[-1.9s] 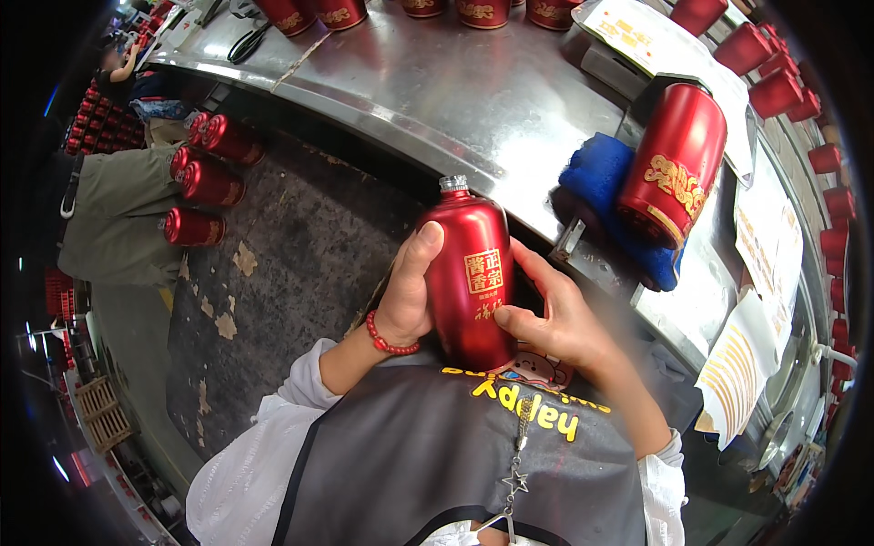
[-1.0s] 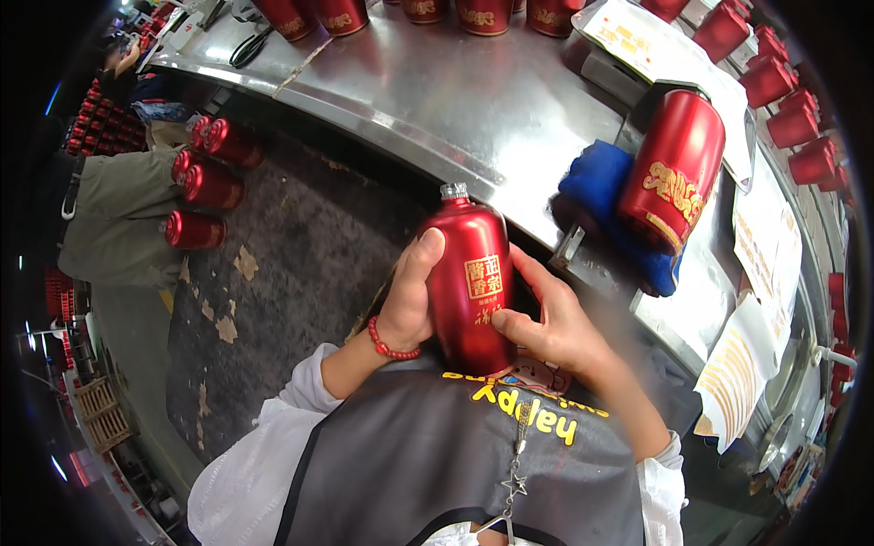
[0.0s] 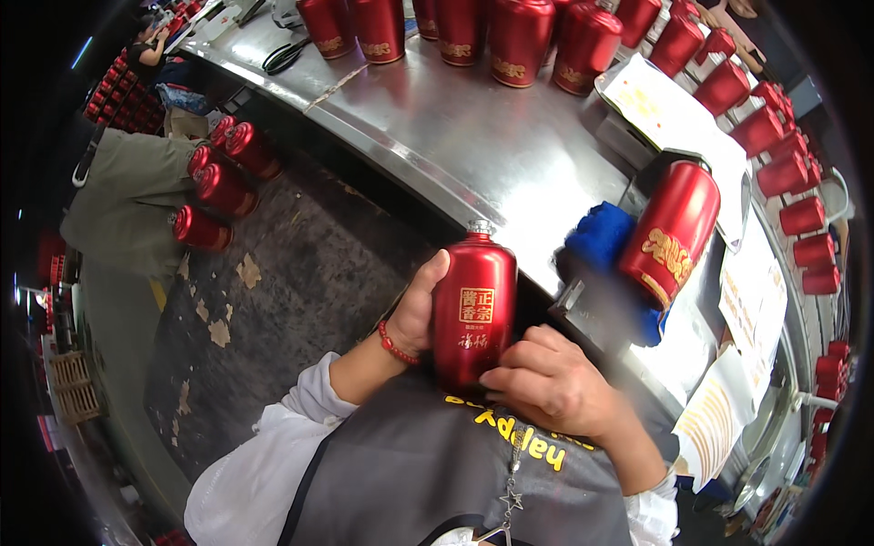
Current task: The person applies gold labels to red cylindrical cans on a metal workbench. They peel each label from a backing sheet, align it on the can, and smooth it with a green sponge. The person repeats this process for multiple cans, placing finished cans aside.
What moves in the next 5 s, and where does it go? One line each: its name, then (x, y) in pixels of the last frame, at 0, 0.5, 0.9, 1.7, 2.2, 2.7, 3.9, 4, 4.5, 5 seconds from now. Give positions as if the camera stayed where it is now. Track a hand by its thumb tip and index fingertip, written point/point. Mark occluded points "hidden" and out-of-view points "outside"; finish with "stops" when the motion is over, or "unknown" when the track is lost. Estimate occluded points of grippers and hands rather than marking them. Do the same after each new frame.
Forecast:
red bottle with gold labels: (474, 311) (470, 327) (472, 332) (414, 346) (306, 287) (301, 267) (269, 169) (271, 170) (327, 150) (327, 150)
dark green scraper card: (522, 328) (503, 322) (528, 375) (477, 354) (451, 343) (460, 322) (489, 318) (489, 322) hidden hidden
left hand: (433, 243)/(497, 259) (449, 249)/(505, 259) (450, 258)/(499, 262) (414, 264)/(470, 223) (379, 293)/(330, 199) (354, 240)/(334, 204) (266, 141)/(248, 154) (265, 141)/(245, 158) (513, 239)/(521, 220) (593, 287)/(612, 278)
right hand: (501, 399)/(491, 380) (516, 356)/(506, 332) (528, 380)/(532, 359) (511, 348)/(545, 263) (443, 320)/(427, 302) (447, 296)/(437, 273) (481, 303)/(473, 279) (480, 310)/(471, 284) (583, 400)/(578, 364) (631, 329)/(650, 307)

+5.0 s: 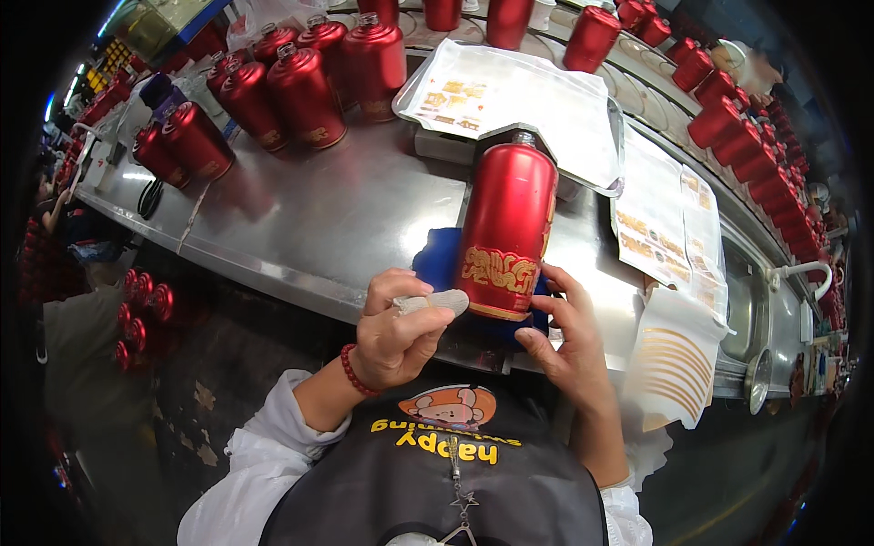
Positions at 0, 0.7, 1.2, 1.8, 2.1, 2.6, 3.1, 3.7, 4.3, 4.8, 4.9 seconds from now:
thin gold strip label: (497, 313) (509, 315) (522, 318) (523, 316) (520, 318) (537, 322) (517, 316) (518, 316) (514, 315) (520, 316) (505, 315)
left hand: (446, 322)/(451, 312) (455, 332)/(469, 330) (470, 341)/(492, 350) (473, 339)/(490, 348) (477, 320)/(489, 309) (498, 318)/(517, 316) (454, 335)/(467, 340) (457, 336)/(468, 341) (459, 333)/(470, 336) (464, 327)/(476, 331) (445, 314)/(454, 300)
right hand: (518, 334)/(532, 304) (542, 330)/(550, 325) (543, 325)/(551, 325) (542, 323)/(554, 324) (552, 337)/(567, 334) (554, 327)/(565, 337) (548, 322)/(556, 328) (552, 328)/(566, 331) stops

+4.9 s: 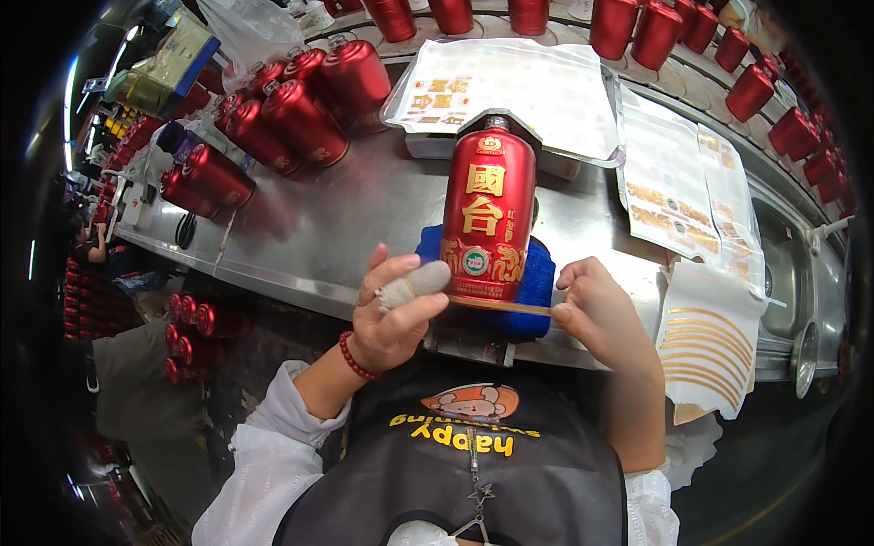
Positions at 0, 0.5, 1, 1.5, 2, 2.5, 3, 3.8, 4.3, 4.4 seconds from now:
left hand: (440, 309)/(444, 295) (472, 292)/(446, 222) (467, 330)/(482, 333) (461, 312)/(461, 299) (480, 298)/(495, 287) (461, 324)/(474, 329) (461, 308)/(458, 290) (478, 315)/(470, 264) (485, 308)/(455, 227) (487, 310)/(447, 223)
right hand: (553, 313)/(572, 315) (566, 319)/(587, 320) (550, 307)/(566, 309) (552, 316)/(570, 315) (549, 311)/(563, 315) (544, 311)/(563, 313) (533, 308)/(555, 308) (549, 317)/(569, 316) (535, 310)/(556, 311) (536, 313)/(556, 312)

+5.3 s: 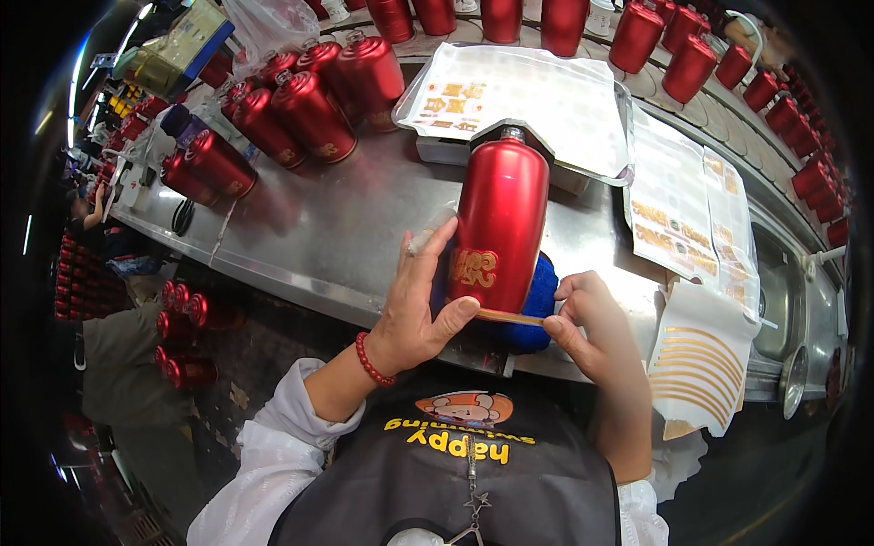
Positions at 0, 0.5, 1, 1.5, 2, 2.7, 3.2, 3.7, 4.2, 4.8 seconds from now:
thin gold strip label: (505, 317) (494, 316) (504, 314) (492, 314) (486, 313) (495, 315) (493, 312) (491, 309) (500, 305) (505, 309)
left hand: (482, 308)/(449, 220) (462, 326)/(444, 258) (498, 314)/(505, 261) (490, 314)/(479, 238) (491, 317)/(460, 228) (485, 308)/(445, 220) unknown
right hand: (545, 327)/(564, 327) (543, 328)/(561, 328) (540, 322)/(560, 323) (532, 324)/(553, 325) (531, 325)/(549, 324) (515, 341)/(513, 308) unknown

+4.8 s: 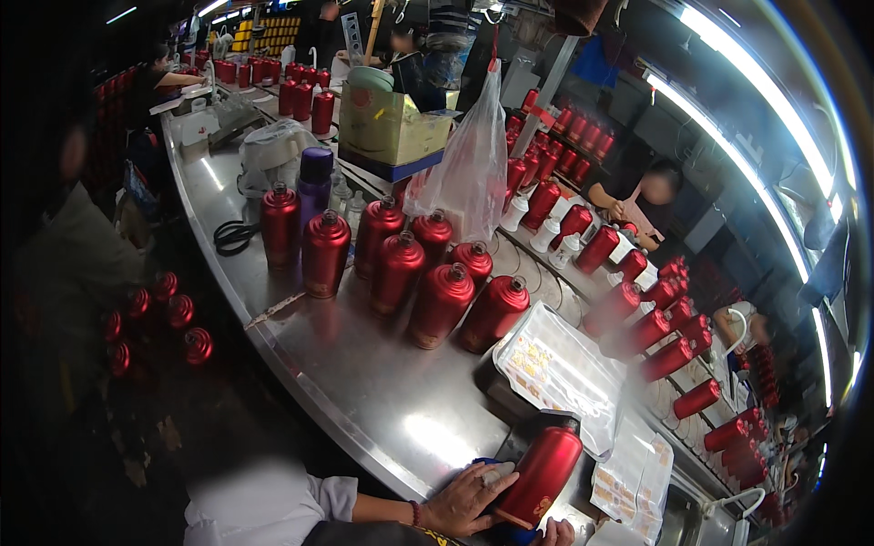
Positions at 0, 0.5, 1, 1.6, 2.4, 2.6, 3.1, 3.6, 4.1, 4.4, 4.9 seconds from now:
dark green scraper card: hidden hidden hidden outside (547, 537) stops
left hand: (504, 519)/(517, 472) (503, 515)/(516, 469) (501, 515)/(514, 467) (504, 525)/(523, 463) (506, 526)/(521, 522) (505, 525)/(529, 512) (508, 515)/(516, 477) (512, 515)/(515, 471) (517, 519)/(536, 462) (511, 517)/(522, 462) (496, 531)/(519, 535)
right hand: (537, 534)/(547, 521) (535, 538)/(546, 519) (551, 538)/(562, 523) (539, 541)/(543, 529) (538, 538)/(548, 520) (517, 536)/(531, 529) (524, 529)/(530, 529) (527, 532)/(536, 529) (514, 542)/(528, 525) stops

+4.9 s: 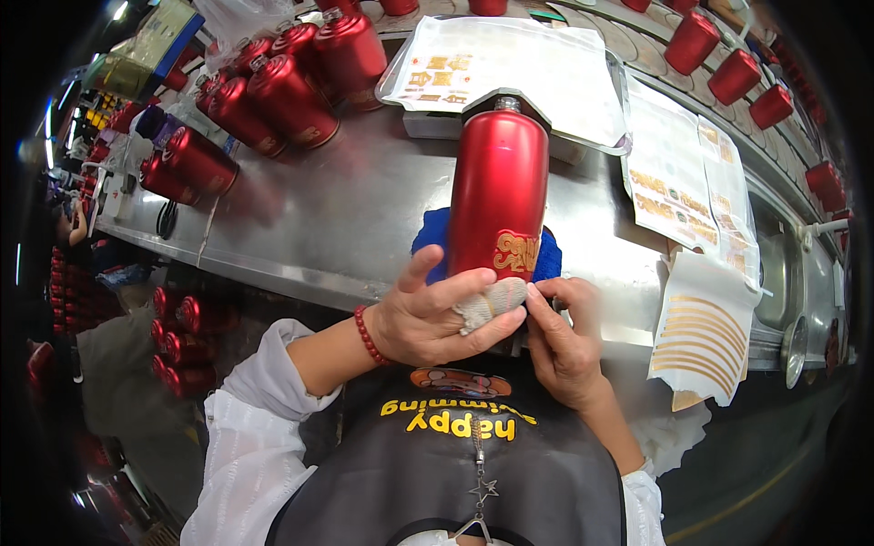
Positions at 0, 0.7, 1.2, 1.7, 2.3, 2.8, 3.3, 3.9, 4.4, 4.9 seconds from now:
red bottle with gold labels: (498, 199) (503, 199) (503, 200) (503, 197) (496, 201) (491, 200) (485, 206) (479, 213) (509, 210) (504, 204)
dark green scraper card: (561, 305) (561, 305) (528, 303) (531, 305) (530, 307) (522, 306) hidden hidden hidden hidden
thin gold strip label: hidden hidden (487, 291) (494, 291) (477, 291) (465, 287) (471, 300) (471, 312) (494, 304) (493, 295)
square gold character label: hidden hidden hidden hidden hidden hidden hidden (744, 181) (697, 151) (524, 204)
left hand: (485, 314)/(513, 311) (486, 311)/(521, 308) (449, 305)/(457, 277) (486, 290)/(513, 251) (482, 293)/(463, 220) (482, 294)/(442, 214) (479, 299)/(429, 210) (478, 310)/(427, 218) (510, 306)/(460, 204) (494, 307)/(461, 221)
right hand: (536, 324)/(525, 291) (582, 303)/(597, 267) (533, 279)/(542, 263) (535, 280)/(544, 264) (532, 285)/(539, 272) (524, 289)/(530, 268) (734, 224)/(725, 209) (743, 176)/(746, 180) (701, 146)/(706, 149) (536, 178)/(552, 168)

